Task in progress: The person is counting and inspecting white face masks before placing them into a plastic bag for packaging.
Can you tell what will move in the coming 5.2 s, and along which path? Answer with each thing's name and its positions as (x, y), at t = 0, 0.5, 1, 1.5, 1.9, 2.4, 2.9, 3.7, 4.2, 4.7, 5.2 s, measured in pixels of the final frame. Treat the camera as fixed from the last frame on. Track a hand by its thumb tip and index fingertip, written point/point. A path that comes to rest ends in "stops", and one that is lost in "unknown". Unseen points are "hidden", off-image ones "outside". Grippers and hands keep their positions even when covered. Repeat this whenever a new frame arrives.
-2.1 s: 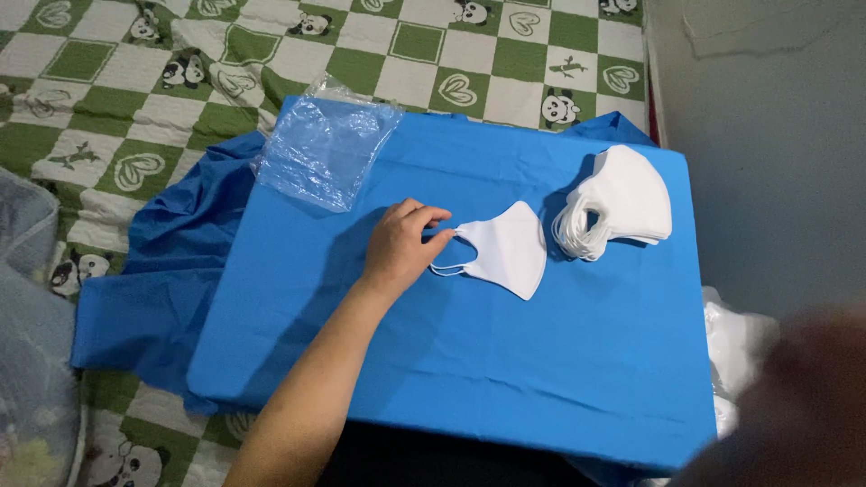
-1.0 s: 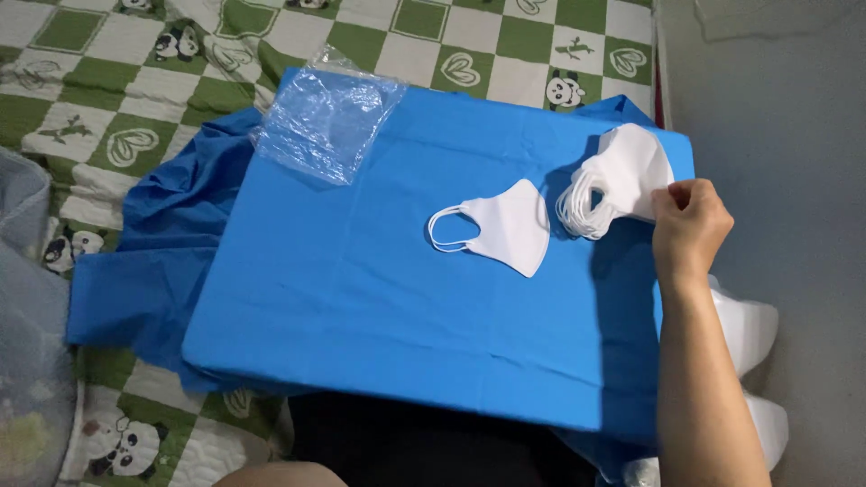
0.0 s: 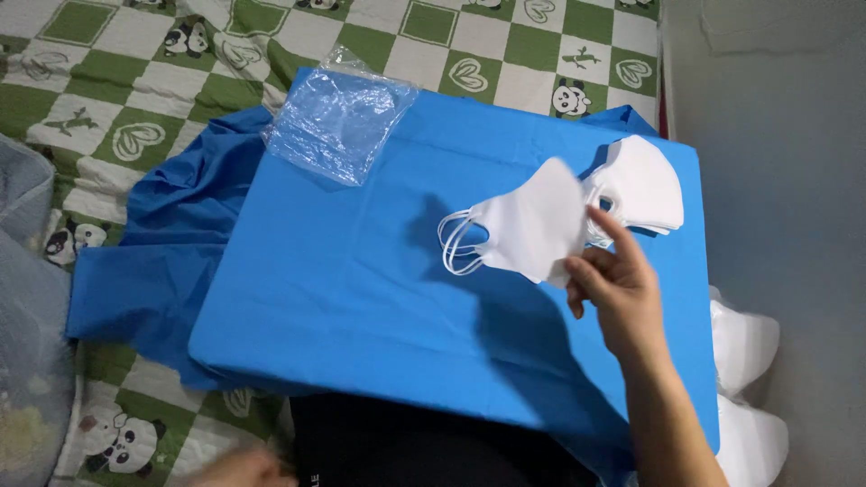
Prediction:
white face mask: (536, 222) (542, 208) (520, 232) (522, 232) (524, 234) (524, 234) (524, 234) hidden hidden hidden hidden
white face mask: (640, 184) (640, 184) (640, 184) (640, 184) (640, 184) (642, 182) (646, 174) (523, 233) stops
left hand: (293, 472)/(284, 478) (501, 240)/(487, 188) (456, 223)/(463, 206) (456, 222)/(464, 205) (470, 221)/(470, 205) (461, 219)/(470, 205) (493, 216)/(489, 185) (462, 224)/(473, 205) (477, 222)/(470, 199) (477, 211)/(469, 198) (475, 212)/(469, 193)
right hand: (574, 261)/(595, 211) (576, 255)/(603, 200) (560, 264)/(560, 219) (556, 264)/(547, 237) (593, 252)/(590, 231) (659, 209)/(690, 195) (691, 199)/(693, 203) (555, 256)/(551, 230) (633, 227)/(639, 207) (648, 211)/(688, 192) (665, 202)/(682, 200)

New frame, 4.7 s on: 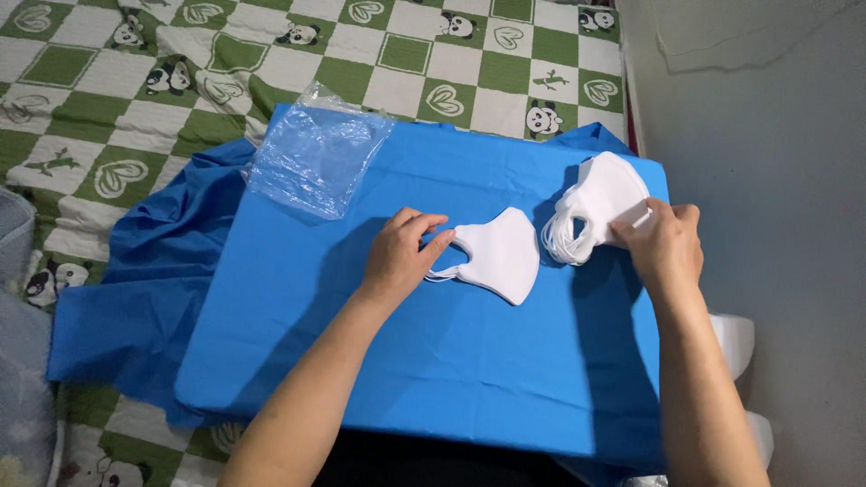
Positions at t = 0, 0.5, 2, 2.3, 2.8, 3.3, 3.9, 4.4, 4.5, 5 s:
white face mask: (608, 198) (611, 200) (499, 253) (501, 255) (501, 255) (501, 255) (501, 255) hidden hidden hidden
white face mask: hidden hidden (612, 200) (612, 200) (609, 197) (613, 200) (564, 229) (503, 253) stops
left hand: (454, 234)/(446, 222) (452, 235)/(445, 217) (439, 245)/(444, 232) (451, 246)/(444, 227) (451, 233)/(440, 222) (450, 236)/(441, 222) (481, 254)/(453, 183) (455, 240)/(458, 216) (451, 239)/(456, 217) (445, 250)/(451, 227)
right hand: (617, 225)/(653, 204) (631, 216)/(646, 213) (522, 275)/(523, 255) (581, 257)/(585, 234) (619, 229)/(654, 210) (644, 220)/(659, 214) (600, 267)/(607, 242) (543, 279)/(550, 243) (541, 280)/(545, 245) (536, 276)/(534, 248)

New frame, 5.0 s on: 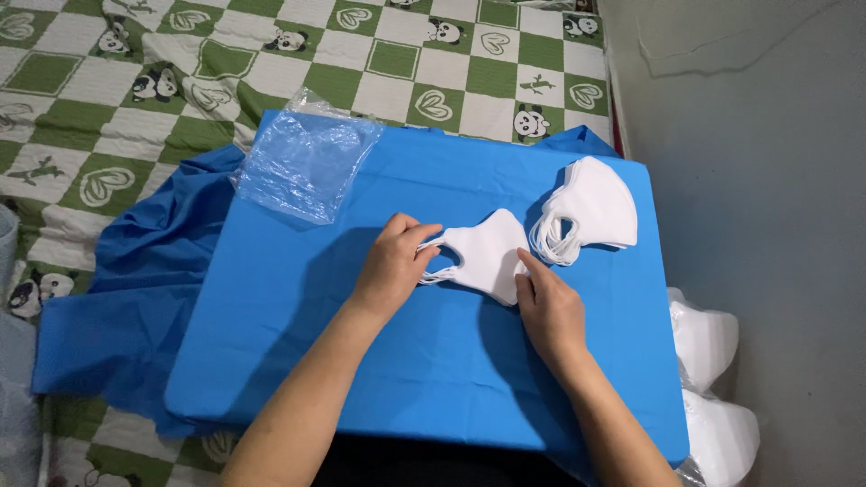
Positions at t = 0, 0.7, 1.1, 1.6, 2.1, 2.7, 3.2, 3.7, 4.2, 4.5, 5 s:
white face mask: (597, 202) (597, 202) (614, 201) (624, 204) (640, 209) (500, 253) (486, 254) stops
stack of white face masks: (589, 210) (589, 210) (604, 211) (612, 215) stops
left hand: (434, 252)/(440, 229) (441, 248)/(433, 226) (438, 255)/(435, 226) (435, 253)/(434, 225) (450, 245)/(437, 212) (443, 246)/(446, 222) (426, 255)/(435, 236) (440, 245)/(432, 229) (437, 242)/(433, 228) (437, 244)/(433, 230) (439, 238)/(436, 222)
right hand: (523, 276)/(522, 249) (609, 223)/(655, 201) (623, 226)/(642, 212) (650, 229)/(666, 211) (682, 216)/(680, 210) (535, 270)/(547, 235) (518, 272)/(515, 249) (576, 244)/(576, 225) (630, 222)/(659, 205) (629, 224)/(661, 204) (661, 210)/(669, 211)

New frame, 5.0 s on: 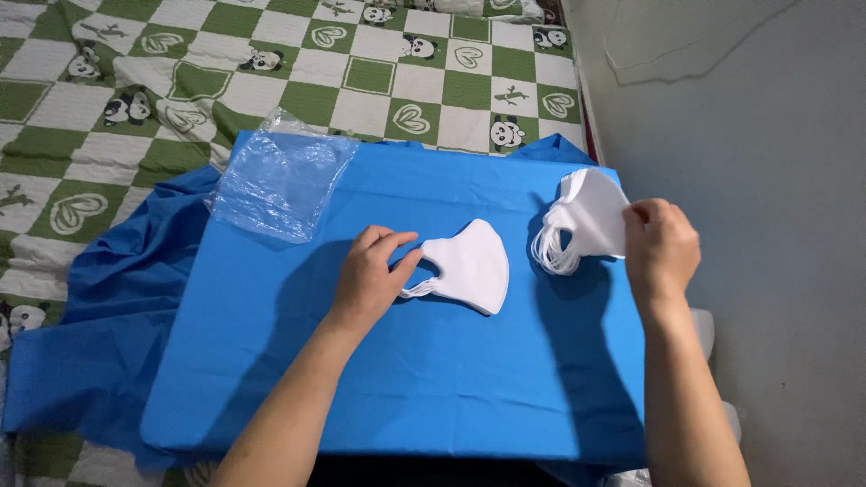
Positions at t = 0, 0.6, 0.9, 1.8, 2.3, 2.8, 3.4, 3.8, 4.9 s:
white face mask: (595, 214) (474, 262) (470, 263) (468, 265) (468, 265) (468, 265) hidden hidden hidden
white face mask: hidden (590, 210) (590, 210) (590, 210) (588, 208) (588, 215) (485, 253) (470, 261) (471, 263)
left hand: (417, 252)/(414, 235) (435, 268)/(435, 233) (419, 257)/(426, 236) (419, 260)/(412, 239) (418, 260)/(411, 239) (420, 258)/(410, 230) (431, 261)/(431, 227) (418, 262)/(424, 240) (421, 259)/(414, 240)
right hand: (631, 214)/(638, 214) (515, 270)/(518, 240) (513, 271)/(512, 245) (594, 231)/(602, 210) (601, 229)/(629, 211) (617, 219)/(625, 216) (534, 265)/(539, 235) (510, 269)/(506, 241) (596, 228)/(626, 205)

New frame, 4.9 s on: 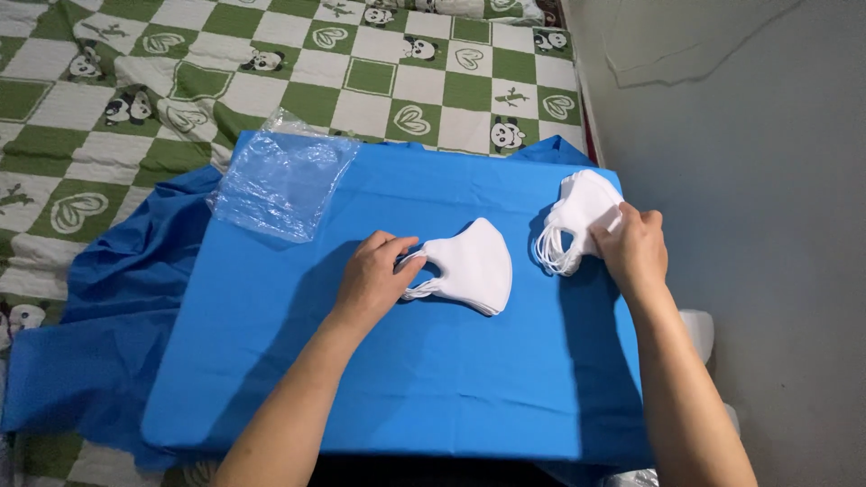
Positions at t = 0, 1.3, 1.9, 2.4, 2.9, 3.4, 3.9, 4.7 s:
white face mask: (587, 210) (480, 259) (469, 267) (466, 270) (466, 270) (466, 270) hidden hidden
white face mask: hidden (593, 215) (593, 215) (593, 215) (587, 211) (516, 250) (473, 264) (471, 266)
left hand: (422, 262)/(415, 243) (426, 256)/(430, 224) (413, 268)/(422, 242) (421, 266)/(419, 243) (425, 262)/(417, 239) (444, 274)/(428, 215) (419, 261)/(425, 238) (425, 258)/(411, 235)
right hand: (597, 232)/(626, 209) (525, 272)/(532, 235) (505, 277)/(500, 248) (535, 262)/(531, 242) (595, 238)/(631, 207) (571, 261)/(566, 245) (517, 272)/(518, 239) (606, 226)/(635, 201)

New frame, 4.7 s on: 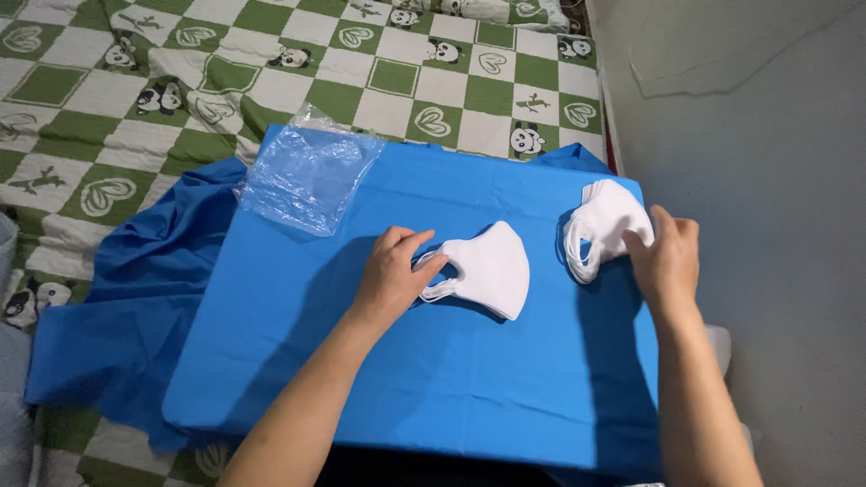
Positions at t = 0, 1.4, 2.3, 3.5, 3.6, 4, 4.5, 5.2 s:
white face mask: (610, 219) (496, 262) (492, 267) (492, 267) (492, 267) hidden hidden hidden
white face mask: hidden (612, 221) (612, 221) (612, 199) (598, 202) (507, 251) (490, 266) (491, 267)
left hand: (444, 257)/(431, 233) (439, 259)/(448, 236) (440, 265)/(435, 243) (449, 258)/(440, 229) (455, 259)/(445, 221) (448, 260)/(450, 226) (436, 262)/(443, 239) (443, 268)/(438, 243)
right hand: (626, 235)/(657, 211) (534, 282)/(545, 246) (551, 274)/(549, 253) (643, 221)/(645, 223) (620, 233)/(621, 237) (545, 283)/(554, 250) (525, 293)/(531, 258) (559, 283)/(564, 254)

